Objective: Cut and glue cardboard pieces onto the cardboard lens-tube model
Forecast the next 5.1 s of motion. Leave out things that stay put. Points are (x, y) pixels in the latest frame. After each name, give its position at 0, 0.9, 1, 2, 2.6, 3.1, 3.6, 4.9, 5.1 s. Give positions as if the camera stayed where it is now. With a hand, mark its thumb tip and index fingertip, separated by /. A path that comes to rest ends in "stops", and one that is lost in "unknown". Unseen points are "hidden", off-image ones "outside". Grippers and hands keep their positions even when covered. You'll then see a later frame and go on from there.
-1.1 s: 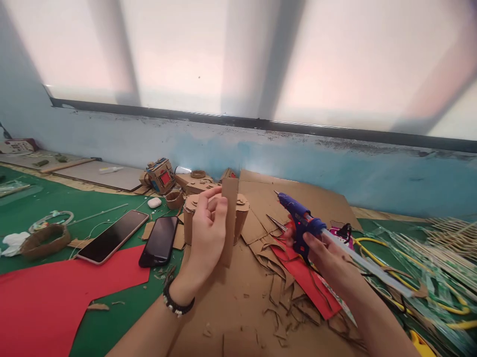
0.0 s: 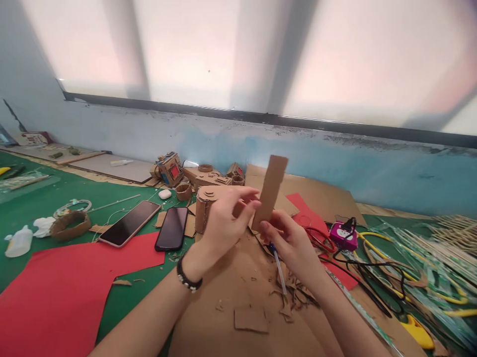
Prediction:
long cardboard strip: (270, 193) (241, 188) (242, 187) (241, 185) (241, 183) (242, 187) (240, 187) (238, 190) (258, 188)
cardboard camera model with lens tube: (216, 209) (232, 214) stops
left hand: (255, 198)/(258, 194) (225, 195)/(230, 196) (230, 201)/(232, 196) (231, 207)/(231, 197) (230, 207)/(232, 197) (230, 208)/(232, 199) (231, 209)/(233, 203) (230, 209)/(234, 202) (233, 208)/(237, 203)
right hand: (260, 221)/(256, 220) (237, 208)/(235, 203) (238, 207)/(238, 201) (239, 207)/(237, 211) (245, 211)/(231, 199) (243, 206)/(244, 190) (239, 200)/(238, 201) (237, 198)/(236, 197) (249, 192)/(247, 191)

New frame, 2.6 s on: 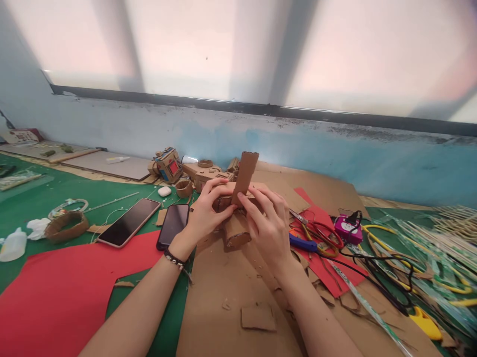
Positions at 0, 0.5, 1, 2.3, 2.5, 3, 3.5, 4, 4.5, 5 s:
long cardboard strip: (244, 179) (246, 183) (243, 183) (241, 187) (264, 184) (300, 215) (293, 212) (284, 232) (265, 258) (267, 261)
left hand: (233, 204)/(235, 194) (233, 205)/(235, 195) (234, 206)/(236, 200) (234, 207)/(237, 199) (237, 206)/(241, 200) (266, 234)/(267, 230) (263, 231)/(260, 236) (279, 248)/(273, 244) (275, 233)/(269, 243) (281, 234)/(270, 244)
right hand: (249, 208)/(235, 197) (247, 203)/(248, 186) (243, 196)/(241, 198) (241, 196)/(239, 194) (255, 189)/(252, 187) (284, 224)/(270, 229) (283, 223)/(267, 229) (291, 213)/(286, 230) (273, 225)/(273, 243) (271, 226)/(275, 246)

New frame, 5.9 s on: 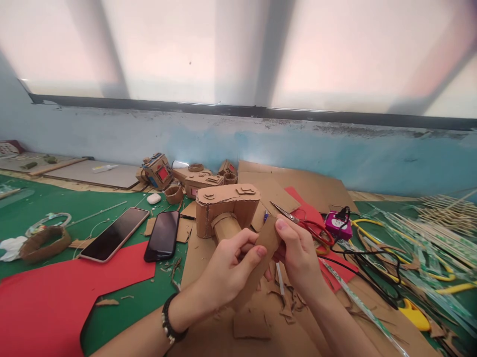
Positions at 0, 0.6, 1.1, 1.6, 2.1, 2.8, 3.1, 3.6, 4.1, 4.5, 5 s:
long cardboard strip: (258, 260) (262, 261) (265, 249) (264, 244) (255, 240) (256, 240) (253, 246) (255, 243) (254, 243) (252, 241) (249, 246)
left hand: (272, 246)/(265, 257) (271, 251)/(262, 261) (276, 252)/(266, 263) (273, 245)/(261, 258) (265, 236)/(258, 252) (265, 236)/(259, 241) (261, 233)/(257, 241) (264, 234)/(259, 244) (263, 233)/(257, 244) (261, 231)/(254, 246) (261, 229)/(250, 248)
right hand: (273, 217)/(278, 245) (271, 217)/(278, 241) (270, 216)/(280, 243) (272, 215)/(267, 215) (268, 224)/(258, 208) (273, 224)/(267, 212) (272, 226)/(264, 222) (273, 222)/(263, 215) (276, 228)/(264, 222) (269, 226)/(260, 221) (266, 228)/(254, 217)

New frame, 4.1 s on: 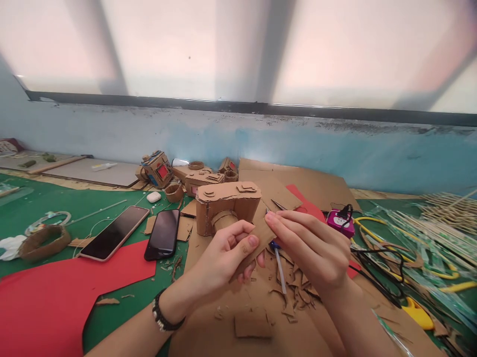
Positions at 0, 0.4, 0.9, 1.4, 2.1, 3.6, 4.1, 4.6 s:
scissors with red and yellow handles: hidden hidden hidden (300, 222) (326, 186) (278, 261) stops
long cardboard strip: (256, 242) (254, 240) (251, 246) (241, 228) (239, 184) (228, 219) (231, 222) (234, 222)
left hand: (266, 232)/(258, 243) (263, 230)/(255, 245) (263, 228)/(252, 247) (247, 217)/(236, 229) (243, 171)/(238, 173) (237, 202)/(219, 215) (241, 205)/(222, 216) (242, 204)/(223, 215)
right hand: (279, 227)/(266, 220) (271, 224)/(262, 219) (268, 226)/(255, 215) (310, 235)/(316, 233) (320, 198)/(325, 189) (312, 281)/(273, 289) (315, 280)/(278, 293) (317, 287)/(278, 295)

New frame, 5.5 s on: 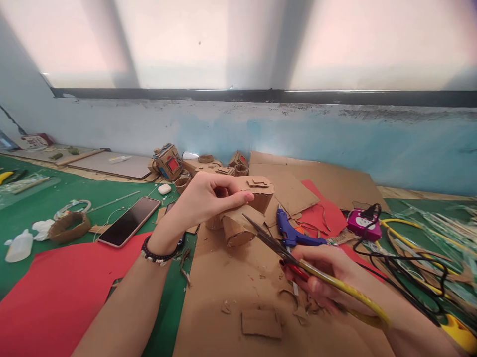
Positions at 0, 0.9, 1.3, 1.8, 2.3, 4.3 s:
long cardboard strip: (245, 215) (246, 216) (246, 217) (246, 216) (245, 217) (240, 226)
right hand: (312, 287)/(292, 286) (305, 282)/(293, 286) (303, 282)/(294, 287) (301, 281)/(300, 289) (307, 297)/(285, 288) unknown

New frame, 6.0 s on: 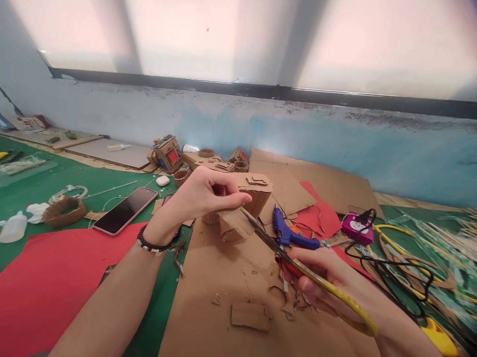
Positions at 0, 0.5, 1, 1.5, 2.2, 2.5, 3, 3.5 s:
scissors with red and yellow handles: (285, 257) (286, 257) (286, 256) (284, 255) (286, 251) (294, 246) (309, 221) (385, 223)
long cardboard strip: (236, 220) (237, 220) (237, 220) (236, 220) (236, 214) (234, 198) (232, 160) (294, 207)
left hand: (250, 198)/(229, 209) (250, 197)/(230, 208) (250, 197)/(230, 208) (249, 198)/(230, 207) (251, 191)/(231, 204) (240, 175)/(227, 188) (220, 152)/(223, 158) (295, 195)/(274, 194)
right hand: (289, 276)/(304, 287) (287, 280)/(302, 290) (291, 279)/(298, 286) (287, 280)/(299, 289) (292, 277)/(279, 271) (306, 272)/(288, 268) (305, 238)/(288, 227) (328, 216)/(322, 218)

